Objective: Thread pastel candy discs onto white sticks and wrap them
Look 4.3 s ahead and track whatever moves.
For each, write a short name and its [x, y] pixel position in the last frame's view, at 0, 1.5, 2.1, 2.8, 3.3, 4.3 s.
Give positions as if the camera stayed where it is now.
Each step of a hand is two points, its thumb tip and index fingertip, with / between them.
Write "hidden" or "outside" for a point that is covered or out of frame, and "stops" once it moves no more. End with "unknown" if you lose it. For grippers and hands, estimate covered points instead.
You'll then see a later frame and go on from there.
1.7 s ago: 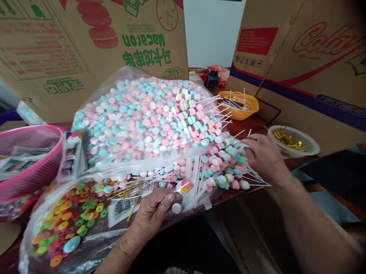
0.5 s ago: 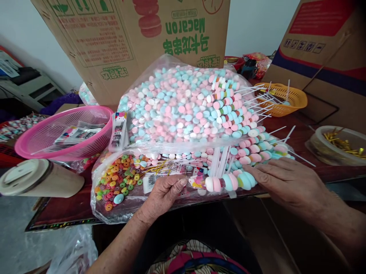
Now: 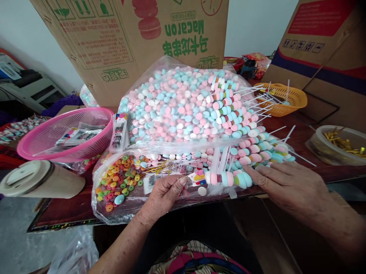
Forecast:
pastel candy skewer with blue end discs: [229, 180] [211, 192] [207, 183] [206, 195] [202, 194] [204, 200]
clear printed candy wrapper: [194, 180] [199, 194] [195, 184] [193, 197] [186, 196] [189, 204]
left hand: [186, 181]/[186, 197] [211, 214]/[206, 201] [198, 200]/[197, 178] [197, 213]/[194, 200] [188, 225]/[192, 208] [203, 231]/[198, 214]
right hand: [265, 174]/[244, 172] [236, 186]/[227, 191] [226, 184]/[221, 193] [229, 192]/[220, 198] [234, 189]/[213, 186] [228, 195]/[218, 199]

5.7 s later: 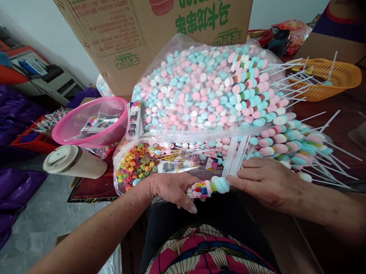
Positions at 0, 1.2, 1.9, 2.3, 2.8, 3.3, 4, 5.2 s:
pastel candy skewer with blue end discs: [213, 186] [209, 179] [202, 184] [202, 183] [198, 181] [196, 181] [196, 177] [196, 182]
clear printed candy wrapper: [198, 190] [200, 179] [195, 185] [196, 183] [191, 180] [191, 178] [189, 178] [189, 182]
left hand: [200, 216]/[202, 203] [190, 190]/[197, 177] [202, 206]/[211, 190] [203, 195]/[202, 182] [200, 201]/[187, 181] [204, 196]/[195, 180] [200, 204]/[200, 175] [195, 194]/[201, 177]
right hand: [239, 183]/[229, 185] [236, 175]/[233, 182] [225, 182]/[223, 190] [223, 181]/[225, 192] [228, 178]/[221, 186] [223, 182]/[211, 184] [221, 172]/[218, 185] [221, 163]/[238, 179]

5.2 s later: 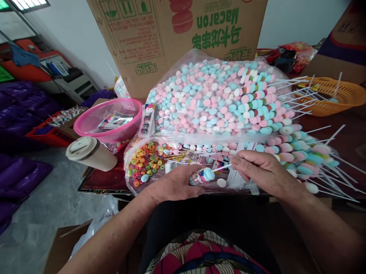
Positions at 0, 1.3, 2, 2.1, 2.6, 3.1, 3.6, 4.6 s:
pastel candy skewer with blue end discs: [206, 176] [201, 191] [201, 188] [200, 192] [206, 186] [191, 209] [186, 208] [175, 195]
clear printed candy wrapper: [197, 178] [197, 191] [201, 188] [201, 192] [204, 187] [190, 212] [186, 208] [173, 199]
left hand: [203, 189]/[209, 174] [207, 213]/[205, 203] [206, 187]/[212, 183] [206, 185]/[211, 185] [205, 183]/[205, 184] [204, 196]/[202, 208] [191, 215]/[189, 217] [179, 179]/[183, 183]
right hand: [230, 159]/[246, 176] [229, 175]/[248, 191] [215, 169]/[233, 183] [213, 171]/[232, 184] [209, 185]/[211, 191] [207, 182]/[209, 191] [194, 205]/[200, 216] [180, 179]/[183, 182]

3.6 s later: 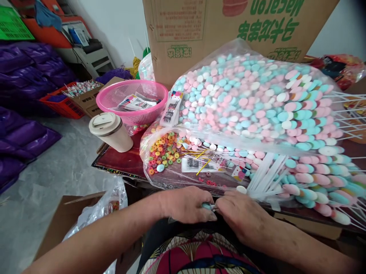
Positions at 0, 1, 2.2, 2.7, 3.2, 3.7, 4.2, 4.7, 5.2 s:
pastel candy skewer with blue end discs: [207, 207] [197, 191] [228, 167] [249, 172] outside hidden hidden hidden hidden
clear printed candy wrapper: [207, 207] [195, 196] [228, 167] [249, 172] outside hidden hidden hidden hidden
pastel candy skewer with pink and white end discs: hidden hidden hidden hidden hidden hidden hidden [326, 189] [263, 161]
clear printed candy wrapper: [205, 165] [205, 165] [205, 165] [205, 165] [223, 167] [218, 169] [233, 173] [248, 177] [242, 185]
left hand: [214, 216]/[210, 217] [204, 176]/[205, 180] [185, 162]/[203, 172] [251, 200]/[244, 198] [234, 164]/[232, 163] [233, 175]/[228, 168] [246, 179]/[240, 184] [253, 178]/[256, 178] [249, 186]/[251, 187]
right hand: [218, 207]/[222, 219] [205, 176]/[208, 180] [224, 180]/[225, 194] [254, 195]/[247, 193] outside [237, 168]/[238, 176] [260, 179]/[264, 191] [334, 196]/[330, 194] [276, 186]/[267, 188]

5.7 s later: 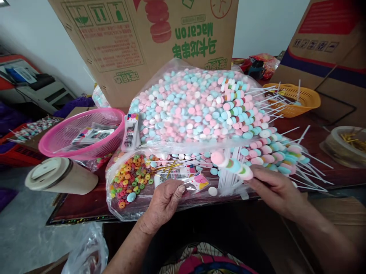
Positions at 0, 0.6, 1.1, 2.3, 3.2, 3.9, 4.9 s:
pastel candy skewer with pink and white end discs: [217, 176] [223, 188] [224, 195] [207, 201] [196, 202] [205, 192] [195, 196]
clear printed candy wrapper: [194, 184] [201, 193] [207, 214] [200, 204] [186, 206] [183, 200] [186, 196]
left hand: [183, 189]/[187, 193] [192, 191]/[195, 195] [220, 242]/[212, 225] [212, 220]/[209, 201] [198, 222]/[202, 190] [191, 226]/[191, 212] [195, 212]/[195, 199]

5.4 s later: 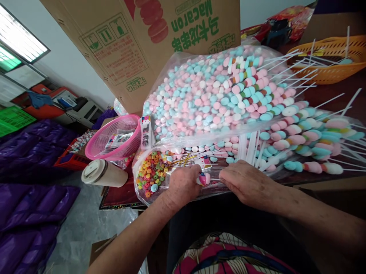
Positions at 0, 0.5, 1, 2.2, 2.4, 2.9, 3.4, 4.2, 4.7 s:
pastel candy skewer with pink and white end discs: [204, 179] [204, 179] [204, 188] [189, 194] [185, 196] [173, 210] [165, 214] [155, 221] [161, 215]
clear printed candy wrapper: [200, 179] [201, 180] [201, 189] [188, 196] [185, 197] [172, 211] [165, 217] [155, 225] [161, 219]
gold twist tie: hidden hidden hidden hidden hidden hidden hidden [174, 172] [174, 162]
left hand: [202, 179]/[198, 178] [208, 193]/[201, 183] [217, 205]/[213, 195] [196, 188]/[196, 194] [193, 194]/[192, 198] [184, 197]/[188, 203] [183, 214]/[185, 213] [157, 203]/[161, 202] [162, 200]/[165, 201]
right hand: [227, 179]/[228, 187] [225, 175]/[227, 183] [221, 183]/[225, 191] [195, 187]/[199, 197] [191, 188]/[193, 195] [187, 181]/[184, 183] [190, 211]/[194, 222] [180, 167]/[180, 171] [177, 167]/[178, 169]

